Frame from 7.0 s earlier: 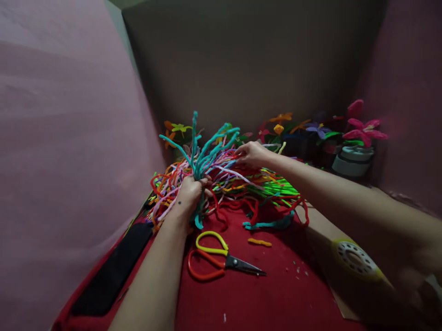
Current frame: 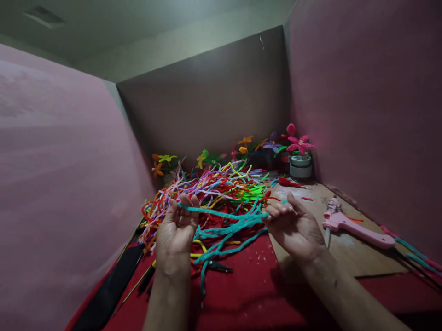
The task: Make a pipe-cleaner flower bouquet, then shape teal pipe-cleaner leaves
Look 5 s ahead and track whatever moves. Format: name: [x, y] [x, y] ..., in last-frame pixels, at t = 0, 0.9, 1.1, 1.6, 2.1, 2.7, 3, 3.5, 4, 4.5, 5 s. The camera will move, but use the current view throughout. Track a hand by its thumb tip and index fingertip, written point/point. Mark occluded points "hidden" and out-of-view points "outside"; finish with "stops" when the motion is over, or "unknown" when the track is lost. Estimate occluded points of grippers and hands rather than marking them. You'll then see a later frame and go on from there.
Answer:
bunch of teal pipe cleaners: [230, 234] [230, 234] [230, 234] [230, 234] [230, 234] [230, 234] [230, 234] [230, 234] [230, 234] [224, 235] [232, 214]
single teal pipe cleaner: [231, 216] [225, 228] [225, 227] [230, 234] [227, 229] [227, 206] [226, 212] [226, 221] [238, 219] [250, 199] [256, 200]
left hand: [174, 205]/[174, 204] [180, 202]/[180, 204] [185, 207]/[179, 204] [186, 207]/[180, 204] [183, 204]/[178, 201] [173, 205]/[174, 204] [171, 213]/[168, 211] [169, 217]/[162, 218] [172, 213]/[174, 213] [217, 257]/[216, 253] [214, 219]/[215, 223]
right hand: [288, 196]/[295, 211] [260, 205]/[253, 203] [260, 206]/[254, 213] [268, 215]/[262, 224] [265, 208]/[262, 218] [273, 185]/[269, 182] [270, 189]/[272, 187] [273, 187]/[271, 182] [240, 217]/[232, 222] [245, 197]/[244, 201] [252, 199]/[249, 200]

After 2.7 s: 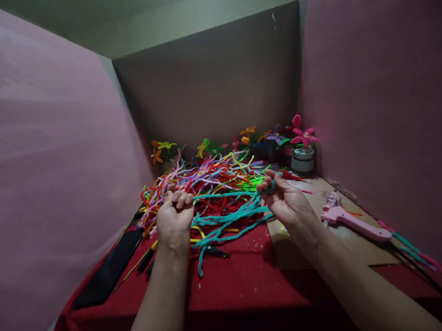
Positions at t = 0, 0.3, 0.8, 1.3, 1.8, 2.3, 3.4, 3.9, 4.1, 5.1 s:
bunch of teal pipe cleaners: [227, 223] [227, 223] [227, 223] [227, 223] [223, 223] [232, 203] [230, 207] stops
single teal pipe cleaner: [228, 194] [226, 200] [226, 208] [239, 207] [251, 188] [257, 189] [255, 197] [251, 241] [247, 243] [247, 213]
left hand: [173, 191]/[173, 190] [170, 199]/[167, 196] [168, 202]/[162, 202] [171, 198]/[174, 198] [216, 243]/[215, 238] [213, 207]/[213, 211] [234, 222]/[233, 225] [230, 232]/[229, 239] [223, 230]/[221, 236] [200, 257]/[204, 252]
right hand: [275, 176]/[272, 172] [272, 180]/[274, 177] [276, 177]/[274, 172] [242, 205]/[232, 209] [247, 185]/[245, 190] [253, 189]/[249, 190] [240, 207]/[239, 206] [235, 230]/[236, 233] [236, 236]/[235, 234] [245, 209]/[245, 208]

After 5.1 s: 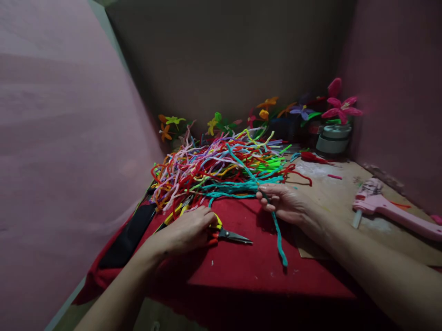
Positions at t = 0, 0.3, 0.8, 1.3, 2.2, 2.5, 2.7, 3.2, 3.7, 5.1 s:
scissors with red and yellow handles: [218, 233] [213, 221] [218, 190] [235, 195] [237, 197] [238, 196] [240, 198] [244, 202] [242, 196] [241, 197]
left hand: [211, 235]/[215, 231] [215, 226]/[225, 208] [230, 196]/[229, 187] [227, 201]/[236, 187] [226, 204]/[236, 190] [227, 203]/[236, 189] [229, 204]/[237, 189] [233, 209]/[242, 197] [230, 204]/[237, 190] [231, 206]/[238, 192]

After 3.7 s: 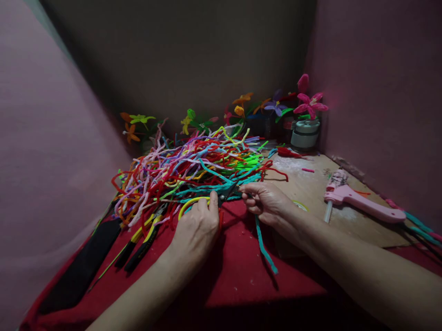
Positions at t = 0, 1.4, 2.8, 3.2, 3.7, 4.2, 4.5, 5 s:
single teal pipe cleaner: [244, 191] [245, 192] [253, 192] [239, 215] [255, 225] [262, 219] stops
scissors with red and yellow handles: [218, 201] [218, 202] [200, 195] [198, 180] [196, 186] [219, 196] stops
left hand: [205, 211]/[214, 195] [207, 214]/[215, 196] [214, 201]/[209, 186] [218, 179]/[210, 178] [214, 182]/[207, 173] [210, 207]/[218, 189] [208, 206]/[217, 189] [206, 207]/[216, 192]
right hand: [241, 190]/[244, 191] [242, 189]/[246, 191] [235, 186]/[236, 192] [219, 215]/[220, 232] [231, 194]/[233, 196] [243, 188]/[242, 192] [243, 187]/[243, 189] [242, 186]/[243, 188]

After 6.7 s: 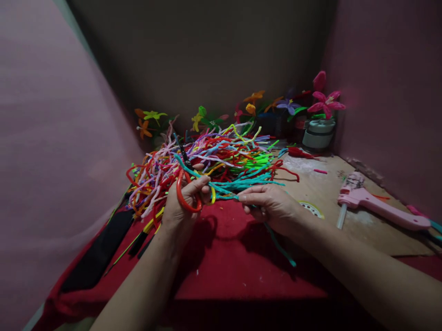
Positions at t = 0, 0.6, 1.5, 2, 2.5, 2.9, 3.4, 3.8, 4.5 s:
single teal pipe cleaner: [238, 198] [243, 185] [253, 178] [253, 178] [255, 179] [258, 180] [273, 210] [273, 216] [260, 207]
scissors with red and yellow handles: [189, 178] [188, 182] [228, 193] [229, 192] [228, 193] [229, 195] [225, 188] [223, 184] [221, 192]
left hand: [210, 180]/[202, 168] [207, 177]/[199, 177] [222, 202]/[231, 185] [223, 200]/[229, 185] [220, 200]/[228, 188] [224, 202]/[231, 191] [221, 198]/[229, 179] [224, 197]/[223, 173] [238, 201]/[233, 180]
right hand: [239, 198]/[238, 200] [246, 190]/[244, 191] [258, 182]/[251, 180] [253, 179]/[252, 179] [254, 178]/[254, 178] [254, 181]/[256, 184] [257, 174]/[259, 178] [252, 181]/[255, 186] [240, 199]/[240, 205]

